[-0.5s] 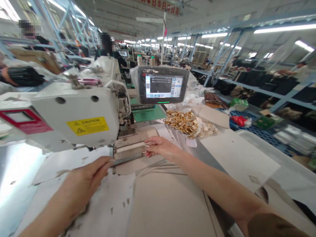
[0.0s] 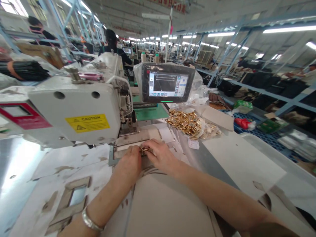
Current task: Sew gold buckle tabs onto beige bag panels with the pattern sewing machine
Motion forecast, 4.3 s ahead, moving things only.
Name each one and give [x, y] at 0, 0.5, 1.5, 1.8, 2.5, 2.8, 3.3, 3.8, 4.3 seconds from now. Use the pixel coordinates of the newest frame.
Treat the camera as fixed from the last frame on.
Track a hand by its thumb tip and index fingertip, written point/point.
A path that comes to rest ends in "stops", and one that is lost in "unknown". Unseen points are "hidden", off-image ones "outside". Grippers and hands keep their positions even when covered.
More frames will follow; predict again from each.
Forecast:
gold buckle: [143, 151] [145, 147] [148, 141] [147, 141] [147, 140] [150, 139] [148, 141] [151, 140] [152, 141]
beige strap tab: [138, 150] [138, 148] [138, 145] [139, 144] [137, 144] [139, 144] [141, 143] [143, 142] [144, 143]
left hand: [137, 154]/[141, 154] [141, 154]/[146, 148] [142, 160]/[132, 145] [142, 158]/[132, 144] [138, 158]/[130, 145] [139, 157]/[137, 146] [141, 156]/[141, 145] stops
right hand: [147, 152]/[140, 149] [149, 152]/[142, 149] [146, 139]/[148, 143] [145, 140]/[149, 142] [146, 141]/[148, 139] [147, 140]/[152, 142] [147, 142]/[151, 143] [149, 139]/[151, 138] [151, 139]/[152, 138]

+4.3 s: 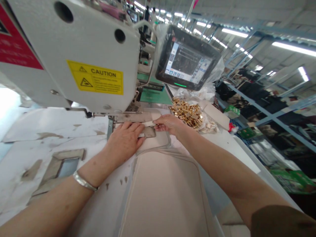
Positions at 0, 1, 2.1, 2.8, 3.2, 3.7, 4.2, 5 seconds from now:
gold buckle: [156, 124] [157, 125] [158, 125] [158, 124] [150, 124] [131, 124] [132, 121] [157, 122]
beige strap tab: [147, 124] [148, 124] [134, 125] [139, 124] [133, 123] [109, 124] [109, 120] [137, 121]
left hand: [144, 137]/[144, 127] [145, 137]/[144, 127] [154, 137]/[154, 128] [144, 140]/[143, 129] [133, 137]/[128, 134] [109, 139]/[94, 136] [106, 135]/[92, 129] [129, 143]/[129, 145]
right hand: [154, 123]/[156, 121] [155, 123]/[156, 122] [154, 126]/[156, 124] [153, 126]/[157, 124] [146, 126]/[149, 125] [127, 127]/[130, 127] [128, 123]/[131, 124] [153, 122]/[156, 122]

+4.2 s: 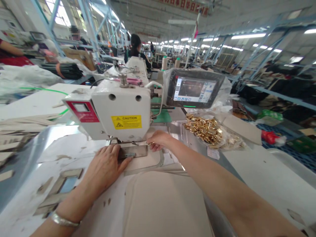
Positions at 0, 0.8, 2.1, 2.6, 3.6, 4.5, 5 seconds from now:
beige bag panel: [137, 152] [137, 152] [191, 143] [309, 193] [311, 208] stops
beige bag panel: [168, 207] [168, 207] [168, 207] [207, 222] [170, 152] [160, 152] [158, 151]
gold buckle: [150, 144] [171, 142] [204, 139] outside outside stops
beige strap tab: [133, 144] [154, 143] [187, 141] [293, 182] [306, 208] stops
left hand: [131, 156]/[121, 152] [149, 163]/[149, 165] [175, 181]/[183, 184] [177, 177]/[179, 179] [172, 187]/[170, 186] [163, 188]/[159, 167] [163, 183]/[163, 173]
right hand: [147, 144]/[149, 145] [169, 141]/[171, 141] [205, 143]/[208, 143] outside [180, 136]/[178, 134] [175, 146]/[173, 134] [181, 184]/[176, 165]

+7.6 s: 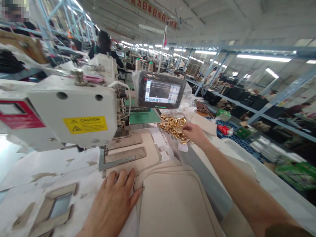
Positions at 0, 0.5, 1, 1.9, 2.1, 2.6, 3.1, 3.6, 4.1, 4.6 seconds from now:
gold buckle: [183, 132] [141, 170] [138, 167] [133, 156] [131, 155] [133, 151] [137, 148] [142, 143] stops
beige strap tab: hidden hidden hidden hidden hidden [123, 151] [130, 148] [135, 146] [130, 147] [129, 148]
left hand: [136, 186]/[135, 171] [137, 179]/[140, 168] [132, 176]/[135, 161] outside outside [112, 161]/[119, 160] [129, 152]/[131, 149] [139, 158]/[134, 144] [136, 161]/[120, 148] [134, 162]/[120, 149]
right hand: [182, 132]/[181, 131] [140, 170]/[144, 166] [138, 170]/[141, 168] [132, 154]/[135, 154] [131, 153]/[134, 153] [132, 150]/[131, 152] [137, 151]/[132, 152] [139, 143]/[145, 145] stops

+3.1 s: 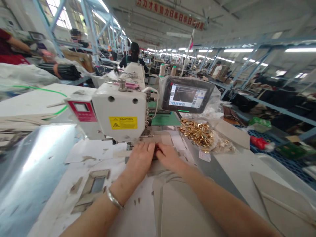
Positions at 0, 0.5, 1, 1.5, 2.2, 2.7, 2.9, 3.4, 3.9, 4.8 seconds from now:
gold buckle: [157, 148] [161, 144] [162, 143] [161, 144] [161, 144] [163, 145] [164, 146] [161, 144] [161, 145] [164, 147]
beige strap tab: [151, 147] [155, 146] [151, 147] [150, 147] [149, 147] [145, 148] [145, 148] [144, 147] stops
left hand: [150, 151]/[152, 149] [158, 159]/[155, 144] [155, 160]/[143, 146] [154, 161]/[142, 147] [154, 159]/[140, 150] [164, 159]/[161, 149] [165, 158]/[163, 150] [161, 158]/[160, 150] [160, 158]/[160, 149] [160, 155]/[160, 145]
right hand: [158, 151]/[153, 151] [159, 144]/[164, 146] [158, 145]/[163, 147] [159, 144]/[163, 145] [159, 144]/[164, 144] [163, 143]/[166, 145] [162, 144]/[165, 146] [163, 146]/[165, 148] [163, 145]/[164, 145] [164, 145]/[165, 144]

